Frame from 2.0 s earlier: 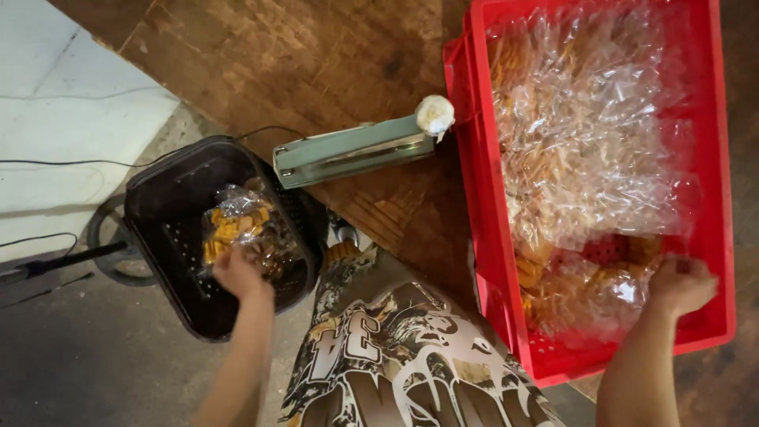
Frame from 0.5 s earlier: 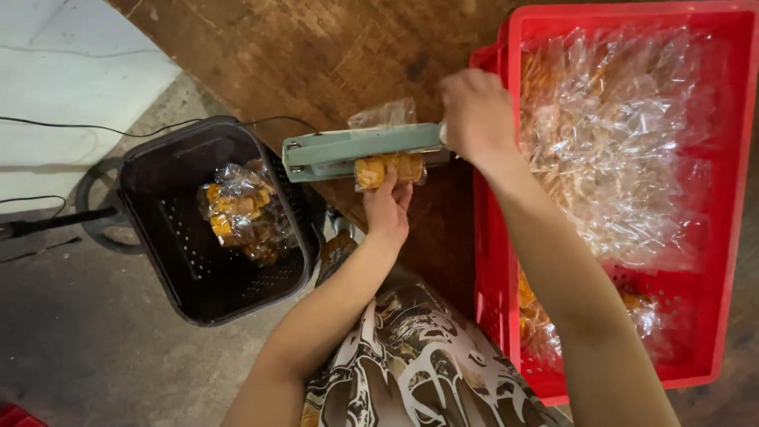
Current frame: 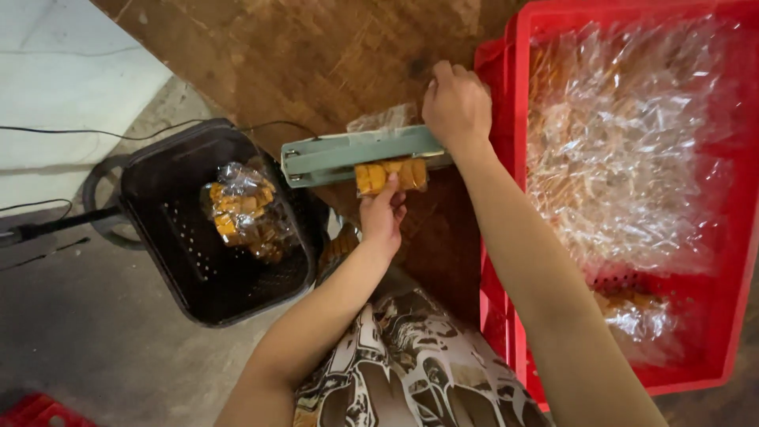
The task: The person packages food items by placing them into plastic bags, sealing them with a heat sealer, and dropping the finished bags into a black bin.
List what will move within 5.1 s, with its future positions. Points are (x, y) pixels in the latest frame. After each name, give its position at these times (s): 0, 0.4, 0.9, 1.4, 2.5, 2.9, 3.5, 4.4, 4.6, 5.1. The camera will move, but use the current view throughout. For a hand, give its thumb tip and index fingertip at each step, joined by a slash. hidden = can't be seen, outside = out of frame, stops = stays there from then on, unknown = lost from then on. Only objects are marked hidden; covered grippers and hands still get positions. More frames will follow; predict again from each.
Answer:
clear bag of orange food pieces: (390, 172) (389, 172) (403, 169) (408, 217) hidden hidden hidden hidden hidden hidden
clear bag of orange food pieces: hidden hidden hidden hidden (540, 301) (553, 283) (455, 238) (388, 171) stops
left hand: (392, 178)/(389, 179) (390, 175)/(388, 178) (403, 174)/(398, 174) (408, 224)/(401, 222) (415, 263)/(416, 244) (507, 287)/(509, 245) (461, 243)/(470, 226) (384, 177)/(387, 171) (384, 180)/(388, 174) (387, 183)/(378, 177)
right hand: (435, 84)/(438, 76) (428, 80)/(436, 77) (449, 83)/(462, 77) (595, 333)/(609, 293) (577, 310)/(594, 298) (604, 315)/(612, 311) (491, 258)/(496, 219) (446, 112)/(439, 98) (422, 99)/(422, 84) (429, 94)/(435, 83)

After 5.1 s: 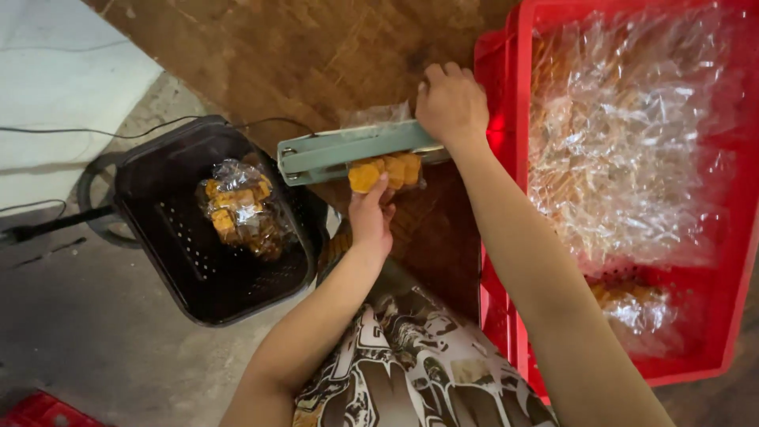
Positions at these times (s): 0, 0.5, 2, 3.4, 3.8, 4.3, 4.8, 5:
clear bag of orange food pieces: (385, 168) (385, 168) (231, 231) stops
clear bag of orange food pieces: hidden hidden (553, 300) (420, 177) (383, 163) (384, 168) stops
left hand: (383, 178)/(374, 173) (380, 177)/(367, 176) (321, 236)/(318, 225) (409, 176)/(407, 167) (373, 169)/(372, 163) (378, 170)/(381, 164) (378, 174)/(380, 168) (381, 178)/(380, 170)
right hand: (424, 86)/(430, 74) (419, 88)/(426, 79) (594, 343)/(587, 330) (519, 132)/(531, 122) (449, 89)/(454, 75) (423, 90)/(420, 71) (421, 92)/(419, 76) (423, 93)/(422, 77)

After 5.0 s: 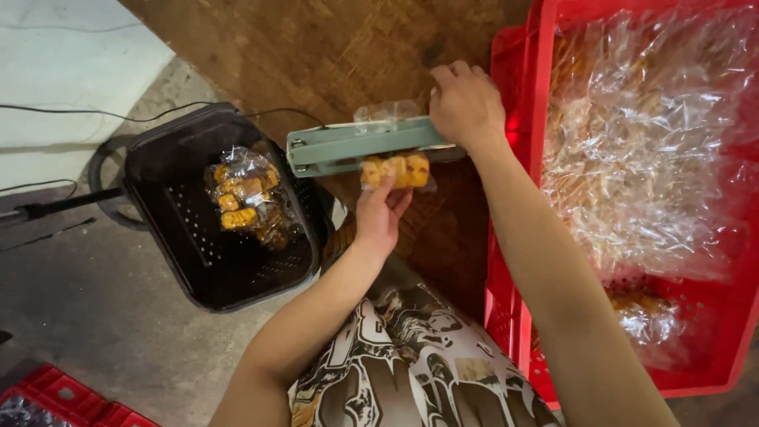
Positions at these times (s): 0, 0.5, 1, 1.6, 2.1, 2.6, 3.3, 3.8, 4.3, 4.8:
green heat sealer with white knob: (372, 145) (383, 159) (383, 159) (383, 159) (383, 159) (383, 159) (375, 141) (374, 137) (379, 139) (375, 150)
clear bag of orange food pieces: (395, 167) (430, 190) (350, 224) hidden hidden hidden hidden hidden hidden hidden
clear bag of orange food pieces: hidden hidden (542, 319) (539, 321) (517, 298) (446, 202) (397, 158) (399, 158) (402, 159) (436, 196)
left hand: (391, 175)/(389, 168) (428, 192)/(420, 180) (346, 247)/(345, 221) (382, 266)/(387, 235) (492, 304)/(519, 255) (437, 203)/(437, 191) (388, 165)/(386, 157) (389, 166)/(389, 159) (401, 165)/(393, 158) (436, 205)/(424, 189)
right hand: (437, 90)/(437, 74) (520, 174)/(540, 133) (528, 342)/(527, 334) (550, 329)/(560, 335) (578, 327)/(559, 317) (552, 192)/(559, 178) (442, 83)/(439, 63) (441, 78)/(444, 52) (446, 81)/(449, 56) (598, 272)/(601, 251)

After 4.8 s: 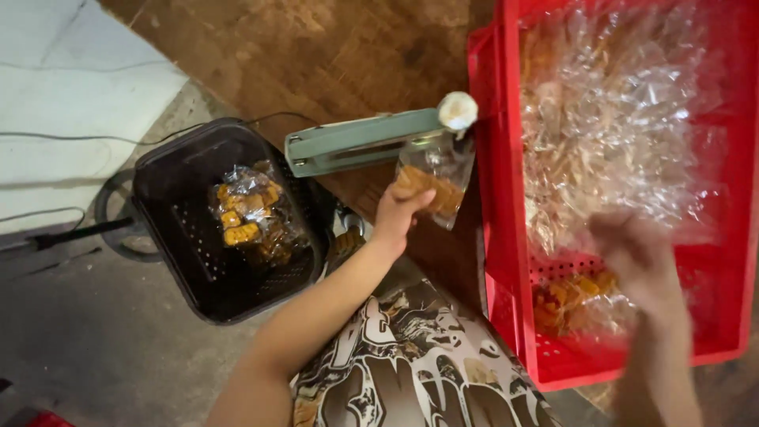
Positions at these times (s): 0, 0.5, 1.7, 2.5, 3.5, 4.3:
clear bag of orange food pieces: (432, 186) (271, 224) hidden hidden hidden hidden
clear bag of orange food pieces: hidden hidden (583, 292) (600, 195) (432, 188) (389, 161)
clear bag of orange food pieces: hidden hidden (578, 268) (544, 148) stops
left hand: (431, 194)/(419, 181) (284, 229)/(268, 216) (428, 233)/(427, 211) (433, 226)/(431, 198) (424, 181)/(423, 175) (380, 164)/(379, 161)
right hand: (594, 243)/(595, 222) (545, 313)/(564, 301) (616, 292)/(617, 292) (647, 169)/(662, 200) (519, 127)/(528, 117) (420, 81)/(425, 58)

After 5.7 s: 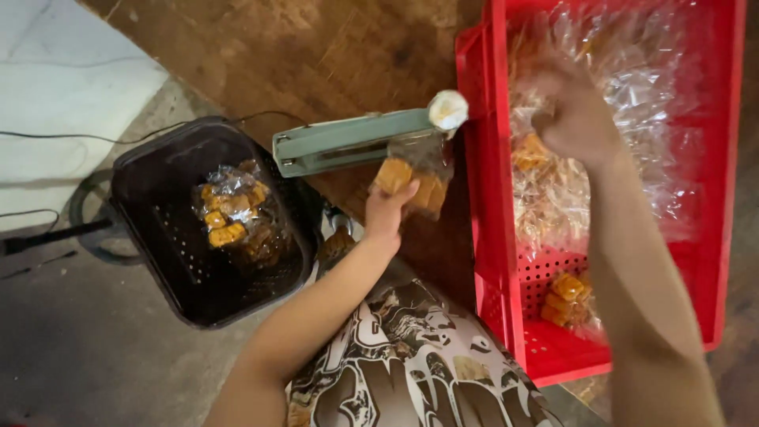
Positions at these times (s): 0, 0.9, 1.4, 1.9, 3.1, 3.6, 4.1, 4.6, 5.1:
green heat sealer with white knob: (362, 140) (362, 140) (362, 140) (362, 140) (356, 135) (374, 127) (364, 138) stops
clear bag of orange food pieces: (533, 152) (575, 180) (470, 213) (401, 164) (379, 155) (392, 147) (426, 203) (241, 222) hidden
clear bag of flat orange slices: hidden hidden hidden hidden hidden hidden hidden (637, 300) (684, 260)
left hand: (414, 182)/(400, 167) (324, 215)/(316, 208) (464, 209)/(465, 192) (393, 165)/(387, 158) (367, 161)/(365, 159) (390, 154)/(378, 154) (422, 204)/(416, 193) (240, 233)/(218, 234) (347, 203)/(336, 184)
right hand: (537, 115)/(513, 90) (616, 172)/(626, 169) (511, 191)/(531, 187) (521, 129)/(527, 121) (406, 81)/(410, 64) (422, 75)/(427, 53) (674, 258)/(689, 254) (666, 289)/(681, 300) (710, 291)/(710, 288)

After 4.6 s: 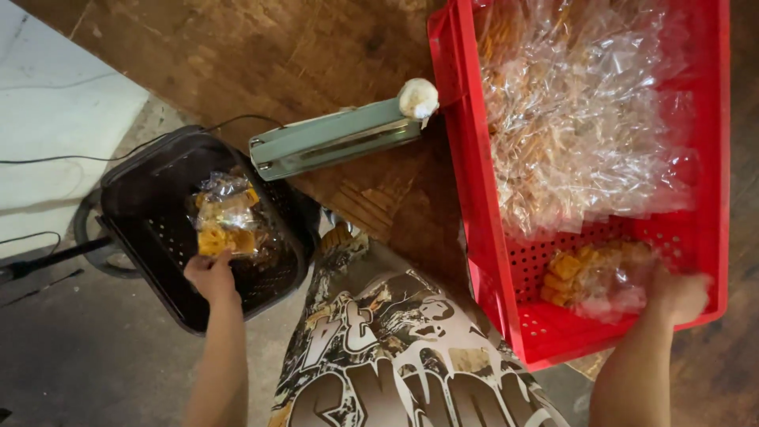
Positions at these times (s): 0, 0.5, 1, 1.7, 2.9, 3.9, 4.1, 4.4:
green heat sealer with white knob: (339, 138) (339, 138) (339, 138) (339, 138) (324, 136) (336, 136) stops
clear bag of flat orange slices: (634, 273) (675, 229) (435, 199) (398, 178) (353, 153) (395, 183) (396, 196) (381, 202)
left hand: (227, 245)/(206, 249) (324, 206)/(312, 188) (453, 216)/(453, 188) (388, 167)/(387, 161) (343, 157)/(351, 160) (400, 193)/(395, 186) (401, 208)/(395, 197) (383, 216)/(376, 195)
right hand: (662, 259)/(679, 269) (704, 259)/(704, 256) (507, 201)/(506, 201) (504, 131)/(512, 119) (373, 71)/(374, 40) (675, 232)/(695, 234) (651, 264)/(680, 265) (669, 275)/(675, 270)

